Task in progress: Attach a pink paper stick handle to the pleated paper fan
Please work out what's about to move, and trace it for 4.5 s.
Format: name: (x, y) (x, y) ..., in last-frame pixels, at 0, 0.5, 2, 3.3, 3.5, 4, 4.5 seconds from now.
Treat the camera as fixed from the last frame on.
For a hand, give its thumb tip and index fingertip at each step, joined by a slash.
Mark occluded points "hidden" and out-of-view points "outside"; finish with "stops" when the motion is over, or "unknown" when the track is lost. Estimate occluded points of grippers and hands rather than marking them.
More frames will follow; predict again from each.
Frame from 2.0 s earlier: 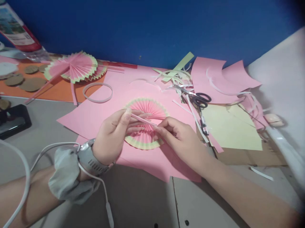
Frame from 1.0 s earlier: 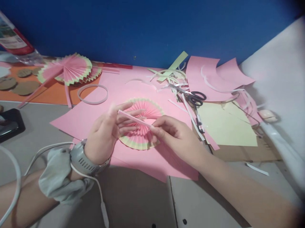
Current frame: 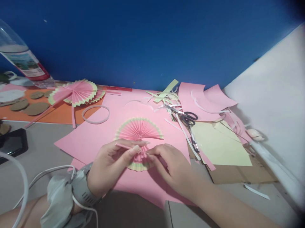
pink paper stick: (143, 152) (143, 147) (148, 145) (144, 155) (144, 156) (144, 155) (147, 134)
white tape backing strip: hidden hidden (140, 142) (144, 154) (144, 154) (144, 154) (136, 123)
left hand: (139, 146)/(141, 150) (132, 141)/(132, 144) (128, 136)/(127, 149) (137, 156)/(141, 153) (137, 156)/(140, 154) (136, 156)/(140, 154) (128, 140)/(129, 135)
right hand: (151, 155)/(149, 160) (157, 151)/(154, 153) (153, 149)/(152, 150) (150, 156)/(147, 154) (150, 157)/(146, 154) (153, 156)/(147, 154) (158, 151)/(151, 130)

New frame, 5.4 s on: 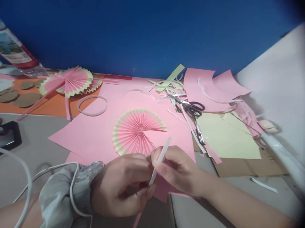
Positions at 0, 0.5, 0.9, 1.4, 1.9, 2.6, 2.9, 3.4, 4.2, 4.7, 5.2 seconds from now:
pink paper stick: (152, 179) (145, 153) (143, 162) (144, 162) (156, 156) (152, 142) (161, 151) (158, 150) (161, 151) (161, 149) (164, 152)
white tape backing strip: (161, 159) (149, 128) (139, 137) (138, 139) (172, 128) (191, 93) stops
left hand: (150, 187)/(148, 198) (145, 159)/(143, 176) (142, 165)/(142, 175) (143, 168)/(140, 178) (142, 174)/(145, 182) (141, 157)/(151, 166) (148, 161)/(148, 184) (146, 159)/(149, 179) (148, 162)/(152, 179) (147, 163)/(152, 180) (149, 165)/(152, 181)
right hand: (155, 163)/(162, 176) (154, 156)/(148, 145) (156, 159)/(144, 153) (155, 162)/(144, 155) (184, 120)/(177, 119) (172, 131)/(160, 124) (150, 168)/(146, 162) (149, 160)/(147, 156) (156, 159)/(155, 153) (170, 139)/(167, 135) (163, 155)/(162, 149)

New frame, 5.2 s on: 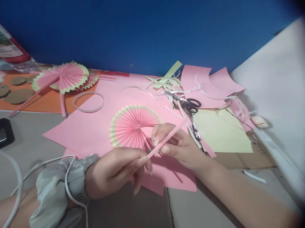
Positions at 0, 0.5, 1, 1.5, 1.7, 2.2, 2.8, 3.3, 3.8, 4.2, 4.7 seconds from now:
left hand: (145, 159)/(149, 175) (145, 157)/(149, 173) (144, 156)/(150, 167) (144, 156)/(151, 168) (144, 156)/(151, 169) (144, 156)/(151, 169) (143, 151)/(149, 164) stops
right hand: (160, 149)/(159, 143) (161, 141)/(162, 137) (158, 149)/(159, 143) (163, 158)/(159, 138) (164, 150)/(164, 142) (164, 146)/(165, 141) (184, 127)/(172, 117) (165, 137)/(167, 135) (190, 111)/(187, 115) (157, 155)/(154, 145) (165, 138)/(168, 135)

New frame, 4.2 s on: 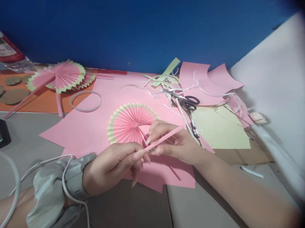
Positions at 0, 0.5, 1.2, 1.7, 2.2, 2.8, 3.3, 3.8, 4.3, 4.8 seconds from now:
pink paper stick: (158, 142) (155, 140) (159, 142) (156, 135) (161, 142) (168, 126) (160, 122) (159, 149) (165, 139) (160, 143)
pink pleated paper fan with green rim: (137, 125) (137, 125) (137, 125) (137, 125) (137, 125) (137, 125) (137, 125) (137, 125) (133, 125) (126, 133)
left hand: (142, 152)/(148, 164) (141, 150)/(146, 163) (140, 150)/(148, 164) (140, 143)/(147, 157) (142, 154)/(144, 175) (139, 143)/(136, 164) (135, 142)/(135, 163) (138, 156)/(145, 154) (135, 144)/(134, 122) (127, 153)/(127, 126)
right hand: (154, 153)/(151, 143) (163, 136)/(166, 133) (154, 150)/(150, 143) (182, 109)/(179, 115) (150, 153)/(143, 151) (184, 115)/(179, 113) unknown

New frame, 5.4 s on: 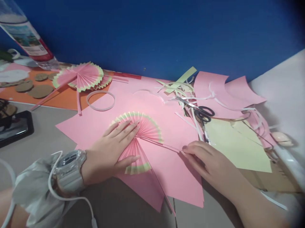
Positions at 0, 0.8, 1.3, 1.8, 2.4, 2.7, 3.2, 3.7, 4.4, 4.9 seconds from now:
left hand: (139, 156)/(140, 128) (138, 154)/(141, 128) (138, 154)/(140, 129) (137, 152)/(140, 129) (138, 152)/(140, 129) (138, 152)/(140, 129) (138, 152)/(140, 128) (137, 153)/(142, 130) (135, 153)/(143, 134) (139, 158)/(144, 135)
right hand: (186, 155)/(183, 155) (184, 159)/(180, 159) (183, 159)/(178, 159) (182, 155)/(179, 157) (177, 155)/(176, 154) (175, 155)/(175, 154) (176, 154)/(176, 154) (176, 152)/(176, 154) (173, 150)/(173, 151) (171, 150)/(170, 151)

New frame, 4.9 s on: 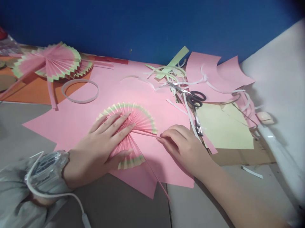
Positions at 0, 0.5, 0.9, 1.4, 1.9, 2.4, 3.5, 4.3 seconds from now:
pink paper stick: (152, 136) (155, 134) (156, 134) (159, 132) (160, 132) (160, 137) (160, 139) (152, 128)
pink pleated paper fan with green rim: (128, 131) (130, 134) (131, 134) (133, 139) (135, 143) stops
left hand: (130, 151)/(134, 126) (128, 150)/(136, 129) (127, 152)/(137, 130) (129, 157)/(141, 135) (128, 159)/(143, 140) (128, 160)/(142, 144) (129, 162)/(142, 145) (130, 163)/(143, 144)
right hand: (162, 139)/(161, 140) (164, 137)/(163, 138) (165, 136)/(165, 137) (166, 134)/(166, 134) (167, 133)/(166, 133) (165, 138)/(164, 132) (167, 139)/(166, 133) (155, 130)/(155, 131)

